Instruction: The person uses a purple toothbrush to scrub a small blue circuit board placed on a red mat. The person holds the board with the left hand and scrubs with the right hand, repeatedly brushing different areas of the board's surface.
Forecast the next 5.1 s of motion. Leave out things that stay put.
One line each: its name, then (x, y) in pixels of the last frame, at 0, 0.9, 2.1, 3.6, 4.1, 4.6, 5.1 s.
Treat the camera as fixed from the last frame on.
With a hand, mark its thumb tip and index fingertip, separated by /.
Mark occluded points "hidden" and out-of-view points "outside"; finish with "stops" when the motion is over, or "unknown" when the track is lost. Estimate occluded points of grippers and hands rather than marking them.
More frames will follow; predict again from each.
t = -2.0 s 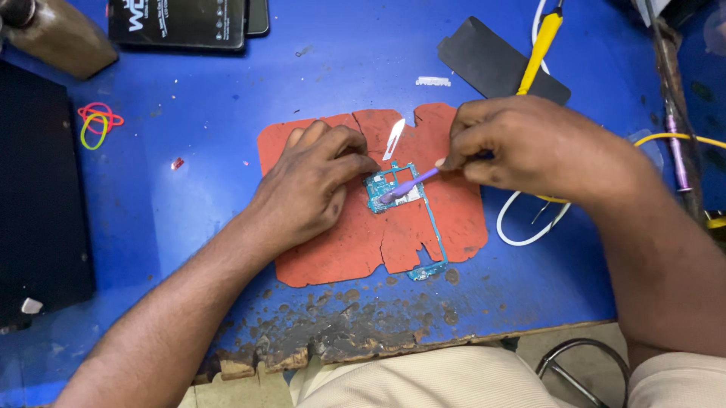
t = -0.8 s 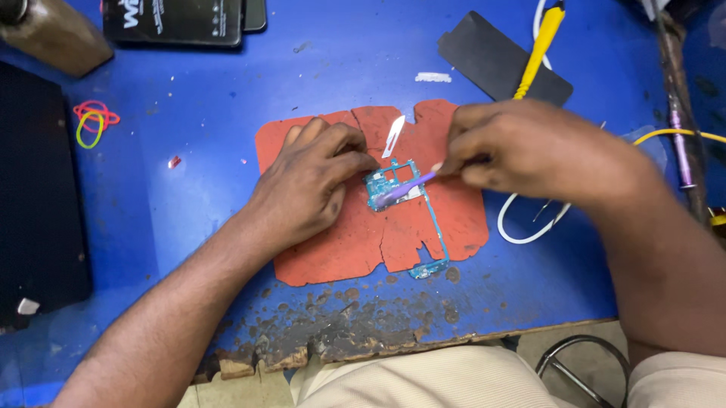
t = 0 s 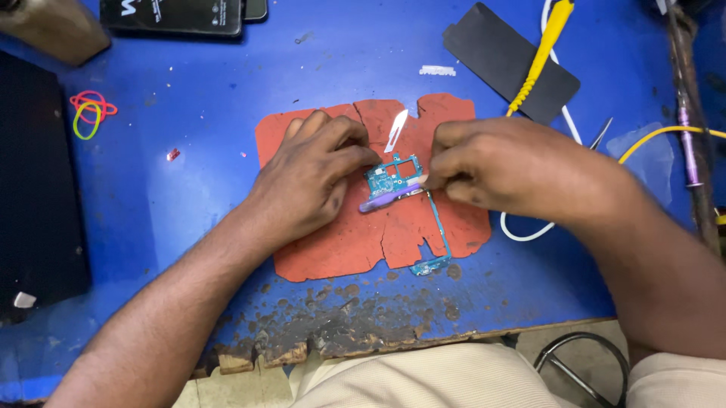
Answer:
purple toothbrush: (404, 192) (402, 180) (409, 159) (439, 163) (418, 180) (431, 173) (456, 136)
left hand: (343, 172)/(373, 159) (340, 174)/(372, 160) (338, 176)/(371, 159) (337, 177)/(370, 162) (339, 177)/(373, 160) (361, 192)/(380, 152) (394, 219)/(383, 151)
right hand: (459, 192)/(447, 180) (452, 182)/(430, 172) (471, 158)/(446, 142) (478, 166)/(466, 156) (470, 178)/(456, 160) (470, 173)/(449, 161) (521, 132)/(502, 116)

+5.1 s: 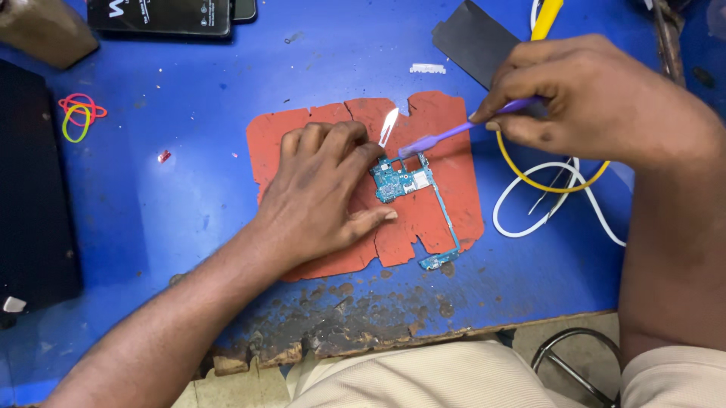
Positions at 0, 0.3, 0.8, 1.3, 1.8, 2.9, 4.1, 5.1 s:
purple toothbrush: (448, 134) (448, 144) (438, 165) (420, 196) (431, 169) (409, 177) (415, 184) (421, 180)
small blue circuit board: (404, 180) (397, 187) (391, 192) stops
left hand: (388, 217)/(376, 150) (374, 208)/(375, 153) (363, 212)/(375, 157) (363, 211)/(376, 158) (360, 212)/(375, 162) (365, 211)/(376, 156) (372, 216)/(375, 159) (372, 216)/(375, 161)
right hand: (513, 129)/(493, 114) (501, 134)/(487, 117) (476, 135)/(468, 130) (442, 160)/(447, 153) (451, 141)/(444, 136) (444, 151)/(449, 133) (437, 193)/(451, 170) (443, 188)/(461, 165)

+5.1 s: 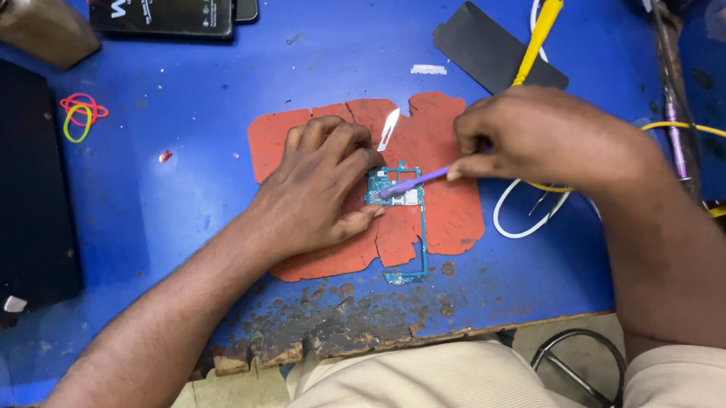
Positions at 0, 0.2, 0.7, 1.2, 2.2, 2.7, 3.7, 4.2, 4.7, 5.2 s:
purple toothbrush: (424, 179) (402, 190) (425, 176) (406, 189) (419, 183) (434, 168) (403, 194) (422, 181) (415, 189) (407, 193)
right hand: (446, 187)/(464, 165) (444, 193)/(457, 173) (445, 185)/(464, 159) (439, 194)/(459, 172) (444, 190)/(458, 167) (496, 161)/(490, 141) (452, 198)/(450, 179) stops

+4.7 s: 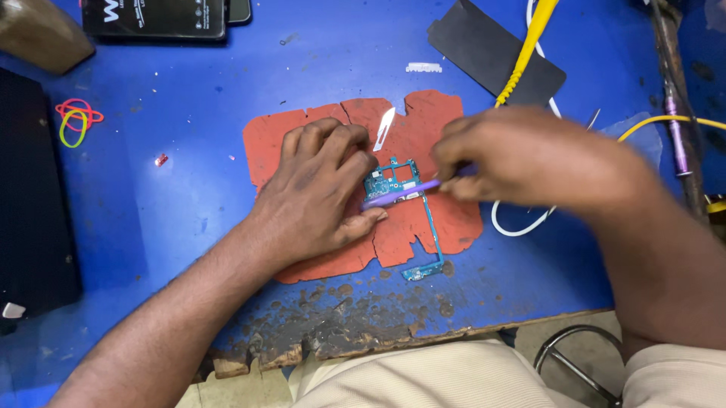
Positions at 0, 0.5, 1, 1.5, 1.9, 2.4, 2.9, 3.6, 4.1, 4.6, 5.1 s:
purple toothbrush: (411, 190) (402, 194) (420, 179) (397, 174) (413, 160) (403, 170) (423, 153) (421, 157) (423, 161) (405, 182) (418, 179)
right hand: (444, 201)/(439, 180) (449, 198)/(441, 177) (449, 190)/(443, 171) (441, 174)/(439, 163) (449, 168)/(445, 154) (447, 178)/(445, 161) (451, 162)/(452, 146) (471, 161)/(477, 147) (450, 173)/(448, 154) (450, 185)/(440, 168) (452, 188)/(449, 168)

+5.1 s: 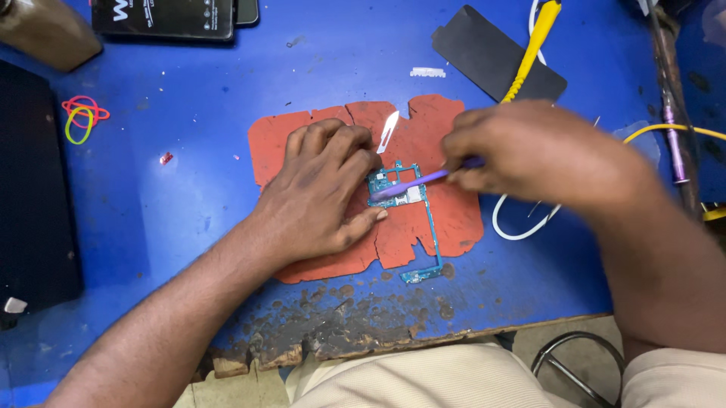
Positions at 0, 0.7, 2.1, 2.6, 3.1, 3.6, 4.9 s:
purple toothbrush: (420, 181) (403, 194) (427, 184) (401, 195) (431, 178) (421, 163) (404, 174)
right hand: (453, 191)/(451, 171) (449, 199)/(444, 180) (455, 196)/(450, 177) (441, 203)/(442, 185) (453, 192)/(449, 173) (476, 149)/(466, 134) (443, 178)/(442, 160)

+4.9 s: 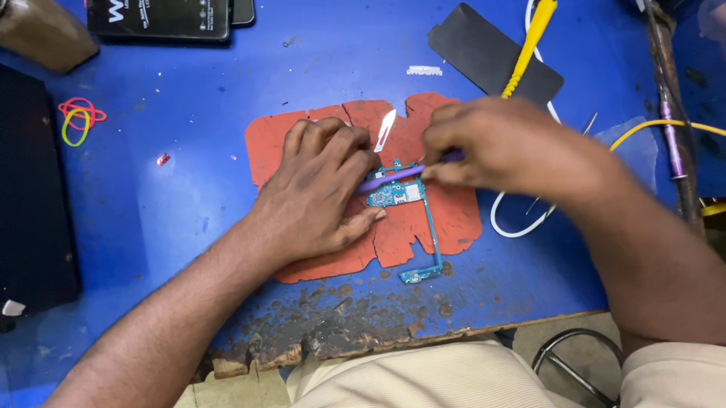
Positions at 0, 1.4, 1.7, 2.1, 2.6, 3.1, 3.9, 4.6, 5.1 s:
purple toothbrush: (402, 173) (424, 179) (430, 179) (407, 187) (423, 180) (404, 179) (426, 165) (422, 158) (436, 162)
right hand: (441, 177)/(439, 160) (446, 186)/(445, 166) (454, 188)/(456, 167) (446, 187)/(443, 167) (454, 184)/(453, 165) (452, 178)/(451, 159) (450, 171)/(452, 153) (464, 163)/(464, 146) (472, 172)/(475, 148)

